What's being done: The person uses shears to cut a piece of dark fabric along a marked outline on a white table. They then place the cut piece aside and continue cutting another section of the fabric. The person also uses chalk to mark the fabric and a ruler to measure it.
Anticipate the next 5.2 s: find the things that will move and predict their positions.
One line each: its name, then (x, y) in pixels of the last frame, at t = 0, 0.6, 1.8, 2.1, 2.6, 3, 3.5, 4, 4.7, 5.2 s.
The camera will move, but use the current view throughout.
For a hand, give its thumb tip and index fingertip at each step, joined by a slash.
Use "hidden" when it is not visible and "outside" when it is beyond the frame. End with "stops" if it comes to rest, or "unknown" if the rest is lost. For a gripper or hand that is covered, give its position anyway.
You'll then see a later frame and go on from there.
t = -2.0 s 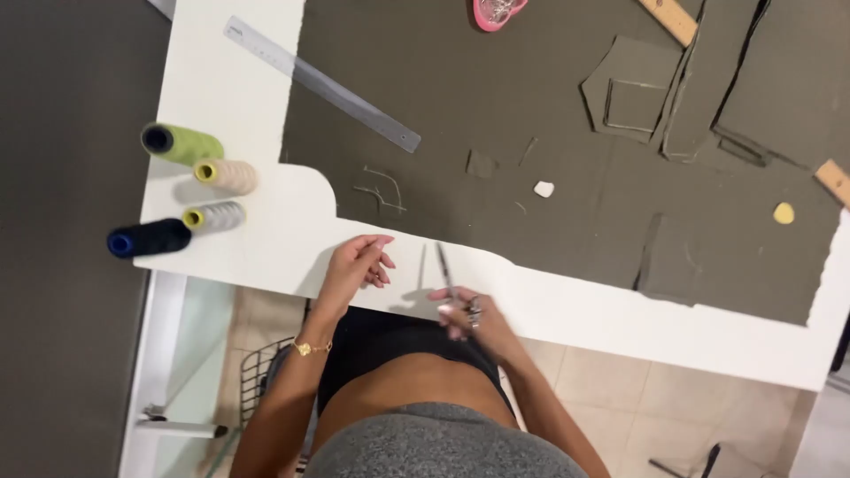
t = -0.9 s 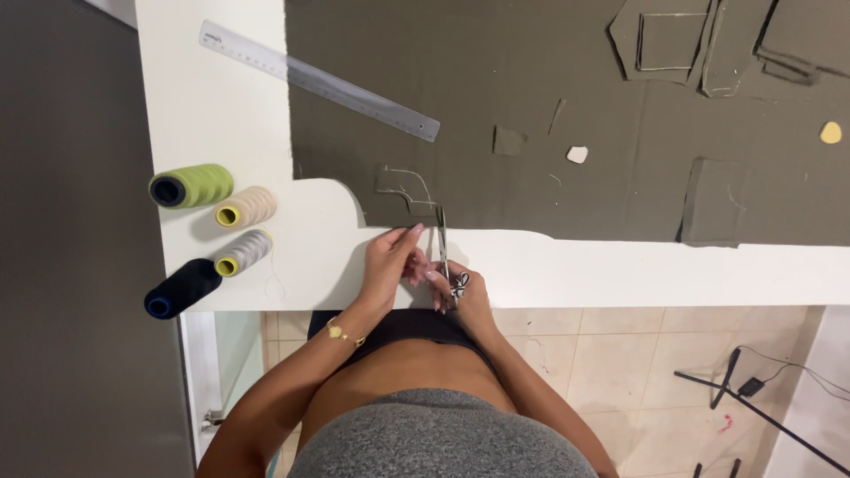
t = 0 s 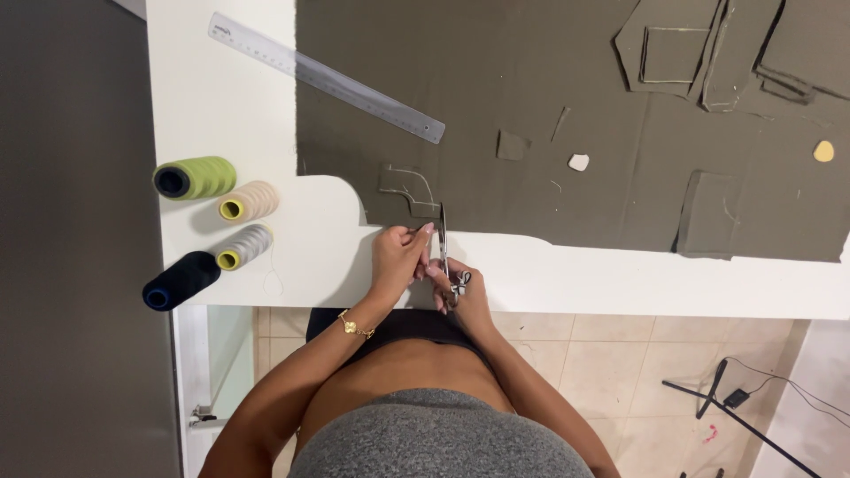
metal shears: (445, 258) (449, 250) (456, 228) (457, 220) (461, 210) (462, 196) (464, 187) (455, 175) (439, 165) (422, 160)
left hand: (430, 225)/(425, 258) (429, 226)/(425, 246) stops
right hand: (425, 266)/(427, 276) (427, 262)/(431, 271) (440, 248)/(446, 252) (445, 241)/(449, 245) (451, 235)/(455, 235) (457, 221)/(461, 218) (464, 216)/(468, 209) (458, 203)/(462, 195) (447, 194)/(449, 185) (433, 191)/(431, 180)

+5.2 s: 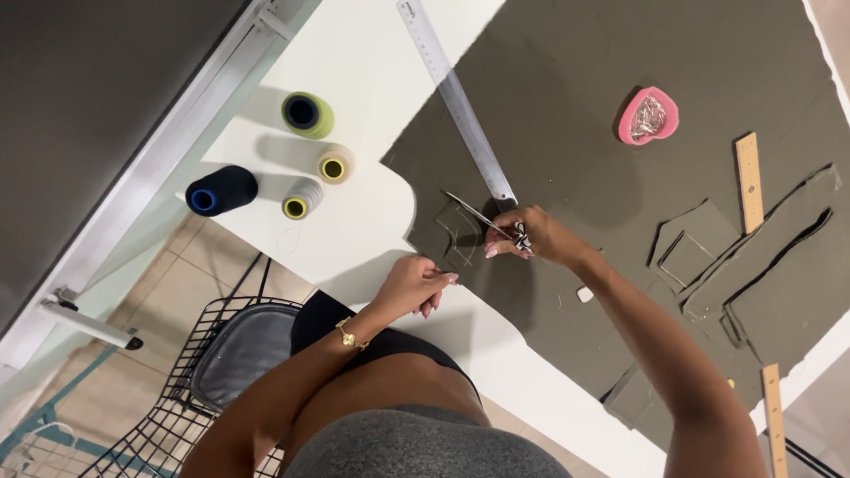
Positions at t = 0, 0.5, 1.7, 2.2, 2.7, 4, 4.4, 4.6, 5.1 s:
metal shears: (493, 224) (488, 220) (482, 196) (467, 181) (465, 179) (507, 319) (456, 305) (458, 286) (495, 294)
dark fabric piece with curved chalk outline: (458, 231) (456, 234) (455, 234) (452, 231) (453, 231) (443, 244) (417, 256) (414, 265) (419, 270)
left hand: (452, 278)/(446, 287) (450, 279)/(444, 288) (450, 279)/(442, 293) (448, 277)/(439, 293) (449, 278)/(442, 287) (414, 292)/(426, 285) (418, 331)/(429, 309) (428, 339)/(431, 323) (383, 278)/(408, 279)
right hand: (486, 254)/(489, 244) (483, 253)/(488, 244) (477, 230)/(480, 214) (480, 216)/(494, 199) (481, 215)/(484, 200) (473, 334)/(483, 320) (432, 315)/(442, 306) (437, 306)/(450, 297) (470, 301)/(479, 290)

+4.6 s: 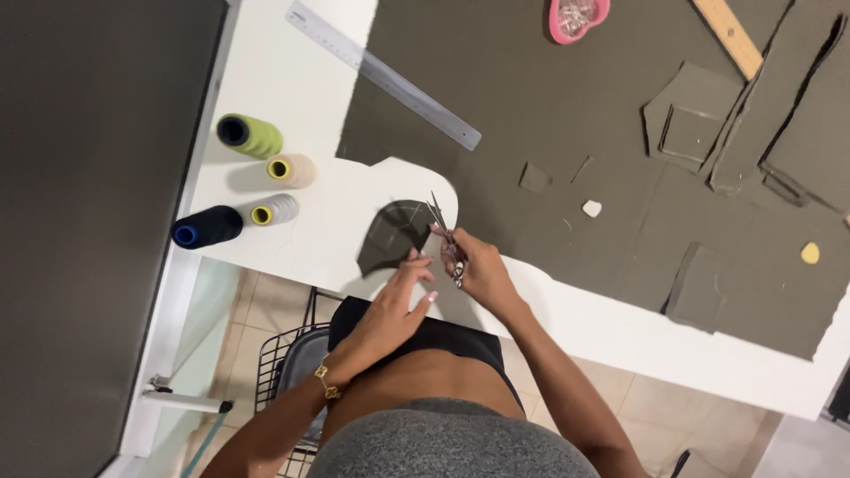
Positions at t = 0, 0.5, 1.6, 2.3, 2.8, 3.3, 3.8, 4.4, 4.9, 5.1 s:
metal shears: (448, 239) (481, 232) (440, 274) (441, 275) (438, 266) (436, 256) (437, 249) (432, 234) (446, 278) (418, 267)
dark fabric piece with curved chalk outline: (397, 234) (406, 238) (399, 213) (398, 214) (396, 214) (396, 214) (394, 213) (393, 224) (396, 233) (404, 226)
small triangular dark fabric scrap: hidden hidden hidden hidden hidden (441, 223) (441, 223) (441, 223) (441, 223) (403, 269)
left hand: (435, 297)/(434, 282) (375, 256)/(399, 250) (414, 270)/(411, 228) unknown
right hand: (434, 264)/(444, 253) (461, 247)/(465, 234) (418, 293)/(425, 297) (419, 295)/(427, 299) (414, 280)/(423, 289) (410, 270)/(421, 279) (411, 264)/(421, 273) (421, 247)/(416, 231) (428, 275)/(431, 260) (415, 278)/(419, 262)

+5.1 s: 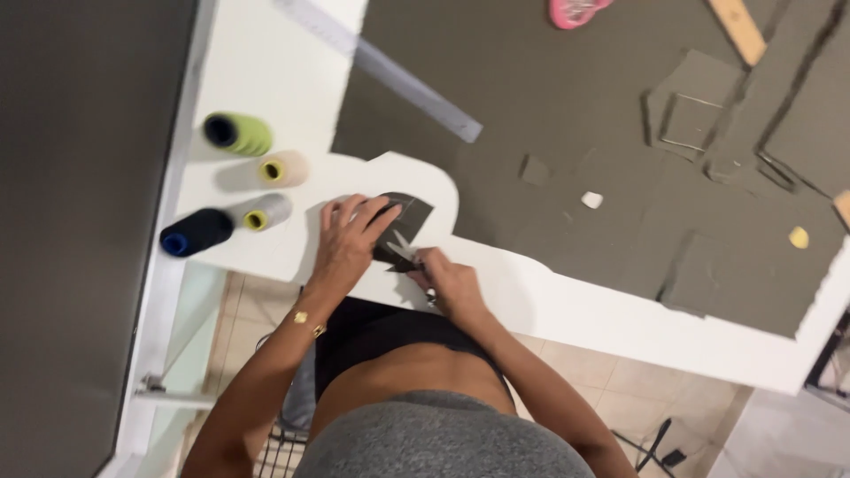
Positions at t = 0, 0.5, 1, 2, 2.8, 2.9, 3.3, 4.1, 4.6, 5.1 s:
metal shears: (417, 263) (574, 186) (605, 145) (569, 205) (592, 250) (552, 279) (538, 261) (551, 270) (555, 270) (564, 275)
dark fabric piece with curved chalk outline: (402, 223) (404, 225) (398, 231) (512, 212) (547, 196) (546, 193) (561, 188) (590, 198) (603, 207) (619, 214)
small square dark fabric scrap: (534, 170) (534, 170) (575, 142) (602, 136) stops
small triangular dark fabric scrap: (402, 267) (559, 179) (584, 142) (612, 141) stops
left hand: (372, 224)/(398, 209) (401, 215)/(401, 195) (394, 226)/(384, 209) (512, 222)/(521, 200) (557, 181)/(540, 183) (543, 180)/(513, 190) (550, 180)/(521, 199) (585, 185)/(551, 218) (601, 192)/(553, 227) (626, 198)/(584, 228)
right hand: (415, 274)/(417, 258) (544, 189)/(566, 182) (571, 151)/(599, 147) (524, 218)/(553, 214) (559, 259)/(560, 250) (513, 300)/(523, 284) (504, 287)/(514, 273) (517, 296)/(525, 288) (521, 293)/(531, 293) (531, 306)/(538, 302)

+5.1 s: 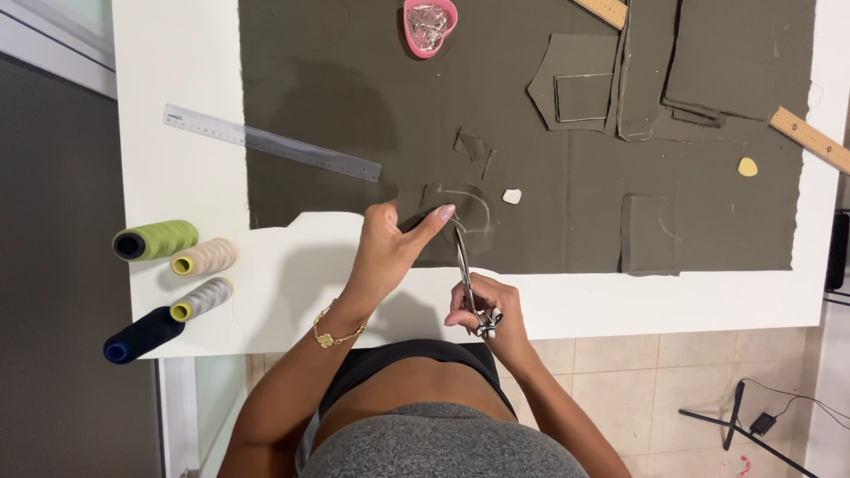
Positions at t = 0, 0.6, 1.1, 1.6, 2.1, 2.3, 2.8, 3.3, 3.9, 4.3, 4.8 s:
metal shears: (467, 281) (476, 284) (480, 290) (537, 219) (482, 193) (568, 188) (440, 290) (442, 288) (443, 285) (442, 286) (445, 297)
dark fabric piece with curved chalk outline: (457, 219) (462, 228) (466, 229) (445, 222) (433, 242) (412, 207) (421, 182) (416, 180) (427, 195) (428, 197) (442, 214)
left hand: (455, 203)/(432, 240) (459, 209)/(416, 250) (454, 216)/(412, 252) (436, 216)/(441, 217) (419, 240)/(412, 259) (398, 205)/(356, 249) (398, 197)/(371, 254) (398, 200)/(372, 256) (411, 219)/(389, 269) (412, 222)/(393, 270) (421, 239)/(411, 282)
right hand: (438, 321)/(454, 314) (449, 321)/(470, 315) (456, 344)/(465, 320) (474, 232)/(512, 235) (468, 219)/(482, 212) (498, 212)/(513, 192) (401, 332)/(417, 298) (410, 320)/(434, 312) (409, 320)/(429, 307) stops

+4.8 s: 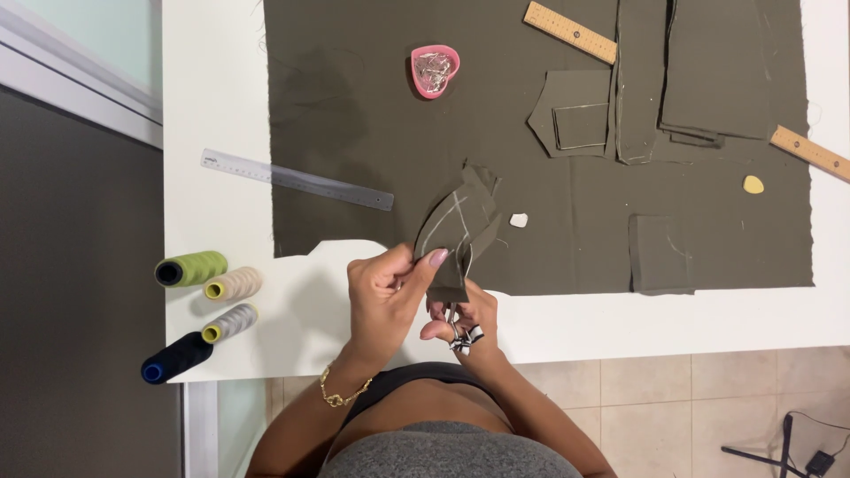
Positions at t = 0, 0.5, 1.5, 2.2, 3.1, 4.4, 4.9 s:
metal shears: (457, 312) (455, 318) (456, 312) (472, 274) (491, 254) (565, 245) (565, 245)
dark fabric piece with curved chalk outline: (449, 231) (451, 232) (455, 228) (441, 211) (435, 257) (666, 282) (694, 275)
curved dark fabric offcut: (483, 228) (486, 228) (486, 226) (485, 218) (474, 213) hidden hidden
left hand: (430, 254)/(422, 294) (441, 258)/(436, 297) (448, 255)/(442, 294) (436, 233)/(443, 254) (416, 239)/(419, 238) (659, 280)/(650, 264) (691, 270)/(685, 263)
right hand: (422, 331)/(437, 320) (415, 333)/(430, 322) (418, 317)/(432, 314) (424, 277)/(433, 288) (454, 277)/(464, 254) (665, 265)/(655, 263) (695, 263)/(670, 243)

